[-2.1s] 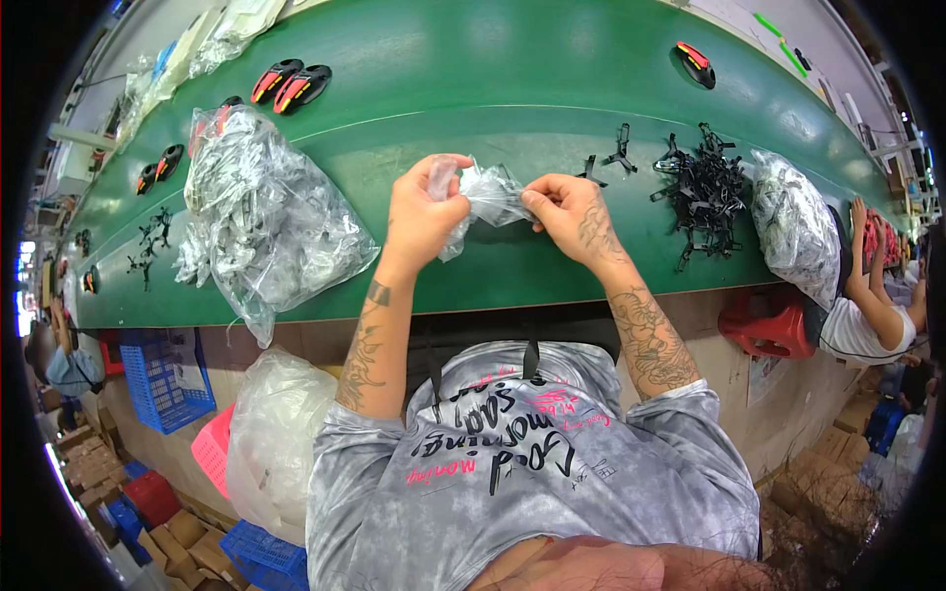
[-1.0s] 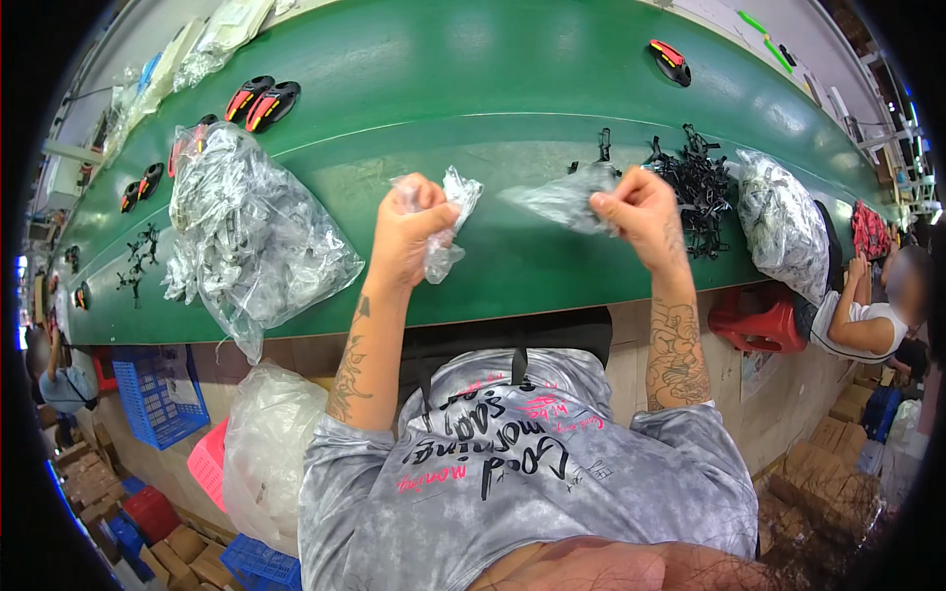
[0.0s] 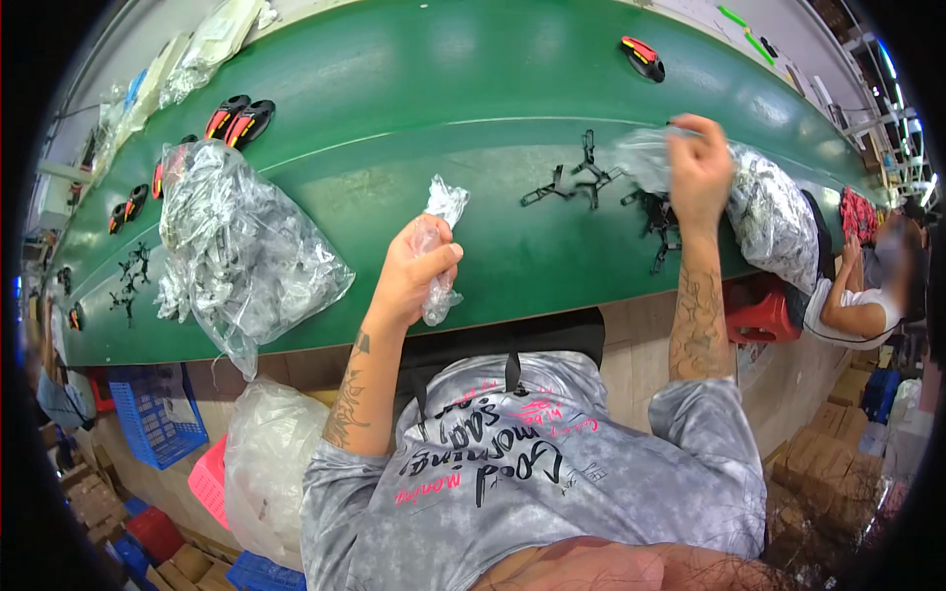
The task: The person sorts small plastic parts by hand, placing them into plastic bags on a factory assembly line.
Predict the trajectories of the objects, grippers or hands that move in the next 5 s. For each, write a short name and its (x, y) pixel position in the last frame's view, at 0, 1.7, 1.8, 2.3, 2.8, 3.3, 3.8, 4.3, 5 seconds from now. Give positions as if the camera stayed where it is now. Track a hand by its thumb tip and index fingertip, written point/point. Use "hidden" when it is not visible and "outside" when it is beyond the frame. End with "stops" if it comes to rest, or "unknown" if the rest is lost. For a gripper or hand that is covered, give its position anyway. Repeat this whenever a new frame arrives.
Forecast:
crumpled wad of clear plastic bags: (436, 288) (447, 267) (449, 267) (436, 272) (459, 257) (441, 284) (435, 290) hidden hidden
small clear parts bag: (446, 201) (483, 218) (486, 218) (547, 176) (575, 154) (560, 152) (419, 280) hidden hidden
left hand: (457, 245)/(444, 233) (461, 224)/(460, 217) (460, 223)/(460, 218) (429, 224)/(425, 218) (407, 200)/(457, 205) (433, 242)/(433, 220) (396, 218)/(419, 230) (214, 283)/(206, 271) (166, 242)/(161, 244)
right hand: (673, 137)/(677, 127) (497, 200)/(506, 220) (501, 196)/(510, 217) (580, 149)/(597, 155) (595, 129)/(603, 132) (600, 111)/(613, 104) (459, 294)/(452, 277) (486, 268)/(483, 264) (471, 275)/(471, 270)

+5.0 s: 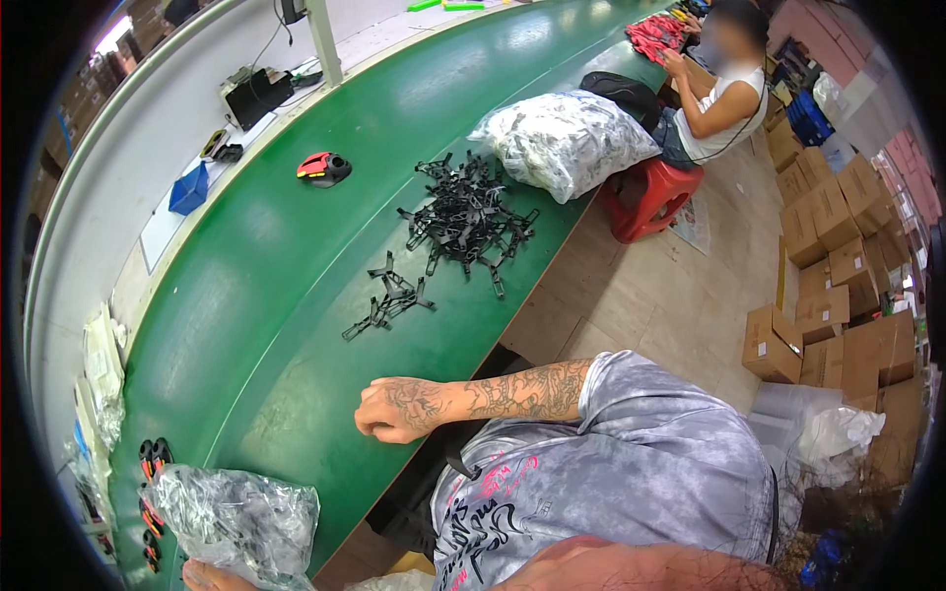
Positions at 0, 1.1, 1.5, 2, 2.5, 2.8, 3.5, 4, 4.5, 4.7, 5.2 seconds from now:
crumpled wad of clear plastic bags: hidden (358, 454) (349, 476) (349, 455) (350, 439) (363, 445) (357, 434) (365, 447) (361, 459) (358, 459) (345, 454)
small clear parts bag: hidden (351, 412) (343, 425) (333, 399) (317, 387) (323, 395) (318, 385) (334, 395) (335, 412) (330, 414) (322, 417)
left hand: (196, 551)/(195, 553) (328, 425)/(328, 419) (312, 451)/(301, 433) (318, 434)/(302, 414) (322, 425)/(300, 400) (341, 416)/(311, 381) (331, 404)/(300, 378) (328, 417)/(323, 394) (331, 434)/(331, 428) (327, 436)/(327, 425) (304, 428)/(305, 414)
right hand: (379, 431)/(376, 428) (362, 414)/(367, 410) (362, 395)/(366, 385) (360, 404)/(345, 392) (346, 401)/(339, 391) (346, 384)/(334, 381) (351, 398)/(339, 392) (353, 408)/(350, 390) (355, 414)/(348, 407) (352, 411)/(353, 405) (358, 406)/(343, 387)

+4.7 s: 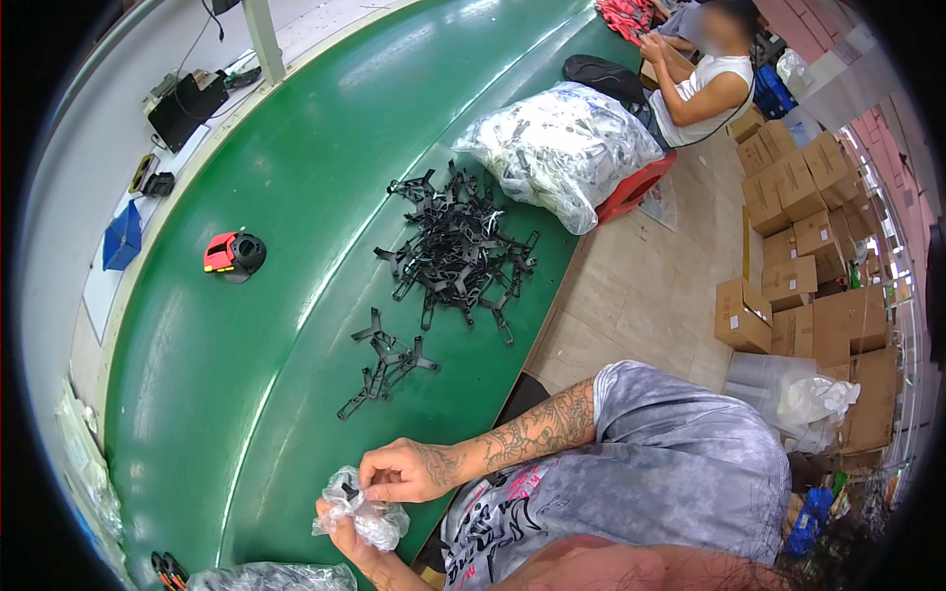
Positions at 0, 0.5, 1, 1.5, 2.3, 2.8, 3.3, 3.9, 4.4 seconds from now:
crumpled wad of clear plastic bags: (381, 526) (366, 524) (386, 533) (367, 514) (248, 357) (297, 484) (333, 496) (366, 485) (370, 487)
small clear parts bag: (343, 493) (337, 501) (352, 522) hidden hidden hidden hidden hidden hidden
black Y-shaped plastic part: (349, 488) (367, 487) (370, 451) (400, 273) (397, 379) (373, 385) (310, 383) (369, 379) (354, 423)
red and black plastic shell: (234, 254) (234, 254) (234, 254) (234, 254) (260, 291) (238, 454) (293, 465) (337, 445) (343, 452)
left hand: (344, 512)/(337, 495) (318, 510)/(312, 491) (360, 518)/(340, 516) (337, 481)/(327, 489) (249, 314)/(233, 273) (256, 451)/(217, 405) (288, 480)/(262, 433) (351, 453)/(318, 407) (357, 460)/(327, 410)
right hand: (372, 495)/(369, 487) (379, 493)/(356, 473) (368, 434)/(354, 416) (404, 282)/(400, 251) (417, 388)/(393, 364) (388, 396)/(373, 368) (326, 382)/(325, 375) (380, 382)/(383, 380) (365, 415)/(376, 408)

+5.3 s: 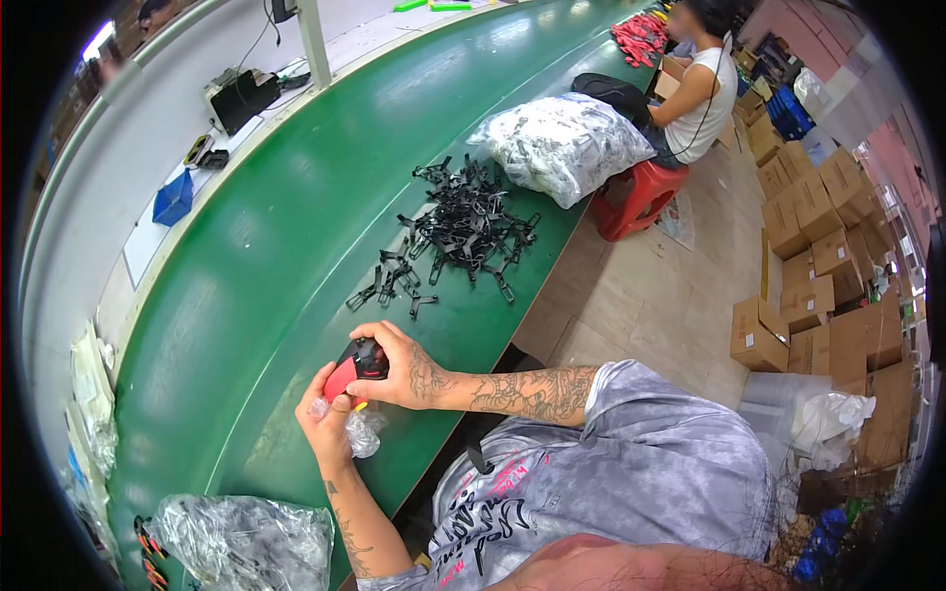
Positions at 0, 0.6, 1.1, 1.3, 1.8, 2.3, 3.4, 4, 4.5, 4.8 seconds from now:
crumpled wad of clear plastic bags: (361, 430) (376, 434) (358, 468) (354, 474) (307, 444) (266, 586) (397, 416) stops
red and black plastic shell: (356, 371) (368, 366) (345, 406) (325, 409) (207, 373) stops
small clear parts bag: hidden hidden hidden hidden hidden (248, 562) (384, 354) (389, 364) (394, 364) (399, 350)
left hand: (348, 393)/(331, 363) (378, 401)/(340, 359) (358, 437)/(319, 423) (344, 433)/(309, 428) (291, 465)/(275, 436) (248, 572)/(247, 578) (385, 368)/(383, 356) (368, 358)/(387, 364) stops
right hand: (356, 390)/(356, 331) (358, 360)/(359, 337) (369, 359)/(362, 338) (372, 358)/(366, 347) (379, 345)/(378, 340) (377, 350)/(378, 346) (391, 348)/(398, 339) (420, 309)/(416, 302) (405, 357)/(393, 343) (413, 320)/(408, 313)

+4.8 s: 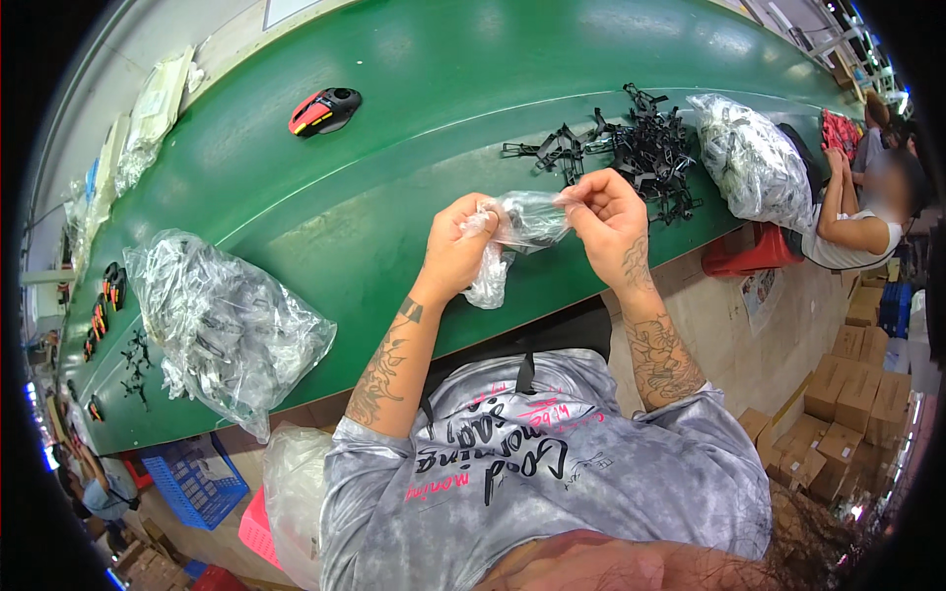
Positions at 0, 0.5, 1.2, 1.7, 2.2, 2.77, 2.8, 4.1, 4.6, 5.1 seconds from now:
crumpled wad of clear plastic bags: (485, 275) (475, 271) (470, 258) (453, 264) (255, 416) (351, 364) (376, 349) (444, 295) (452, 278) (447, 265)
small clear parts bag: (531, 220) (520, 231) (616, 117) (467, 247) hidden hidden hidden hidden hidden hidden
small clear parts bag: hidden hidden hidden hidden hidden (355, 223) (396, 215) (509, 225) (502, 166) (554, 168)
left hand: (497, 211)/(500, 227) (488, 224)/(491, 202) (474, 204)/(487, 186) (451, 193)/(447, 186) (221, 345)/(214, 367) (318, 280)/(322, 308) (367, 261)/(364, 292) (488, 256)/(457, 264) (480, 223)/(457, 241) (478, 211)/(459, 227)
right hand: (567, 202)/(565, 193) (539, 223)/(537, 229) (633, 91)/(653, 118) (475, 271)/(469, 248) (493, 254)/(492, 251) (500, 250)/(494, 235) (502, 243)/(490, 224) (536, 189)/(522, 204) (490, 241)/(486, 232) (585, 136)/(589, 176)

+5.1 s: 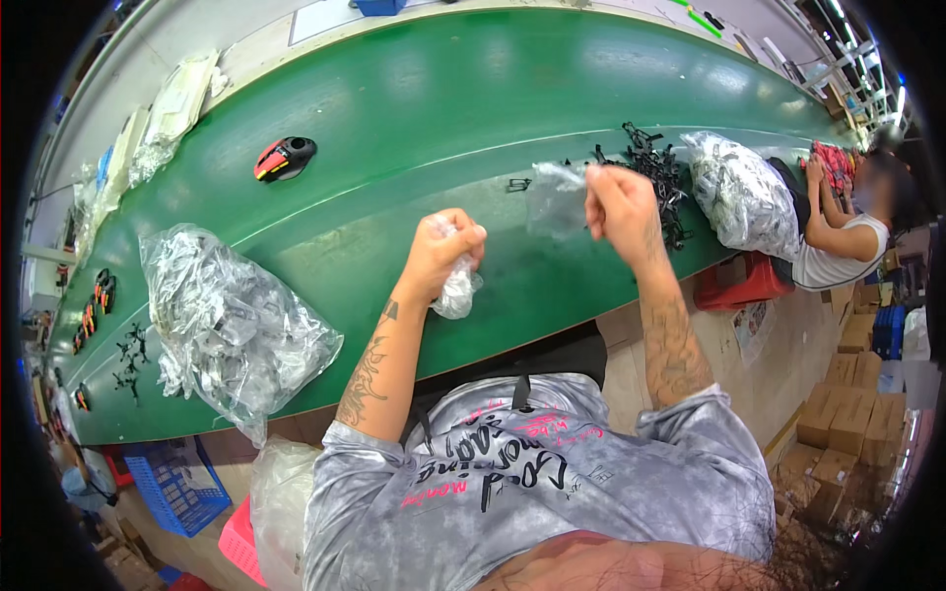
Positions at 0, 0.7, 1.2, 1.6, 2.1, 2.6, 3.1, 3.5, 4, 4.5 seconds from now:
crumpled wad of clear plastic bags: (455, 284) (426, 272) (326, 349) (248, 416) (447, 321) (430, 304) (426, 305) (426, 299) (441, 280) (426, 293)
small clear parts bag: (559, 198) (431, 220) hidden hidden hidden hidden hidden hidden hidden hidden
small clear parts bag: hidden hidden hidden (232, 337) (495, 260) (470, 265) (459, 273) (559, 188) (592, 169) (577, 164)
left hand: (487, 235)/(469, 249) (431, 208)/(431, 207) (233, 343)/(222, 341) (218, 351)/(211, 352) (479, 276)/(461, 269) (446, 255)/(443, 236) (437, 277)/(435, 234) (440, 269)/(439, 231) (434, 255)/(432, 205) (432, 258)/(425, 249)
right hand: (588, 169)/(589, 206) (437, 269)/(442, 254) (471, 300)/(477, 297) (477, 295)/(484, 292) (513, 231)/(506, 252) (507, 252)/(499, 252) (480, 273)/(484, 255) (588, 182)/(600, 193) (608, 149)/(626, 168) (625, 134)/(643, 161)

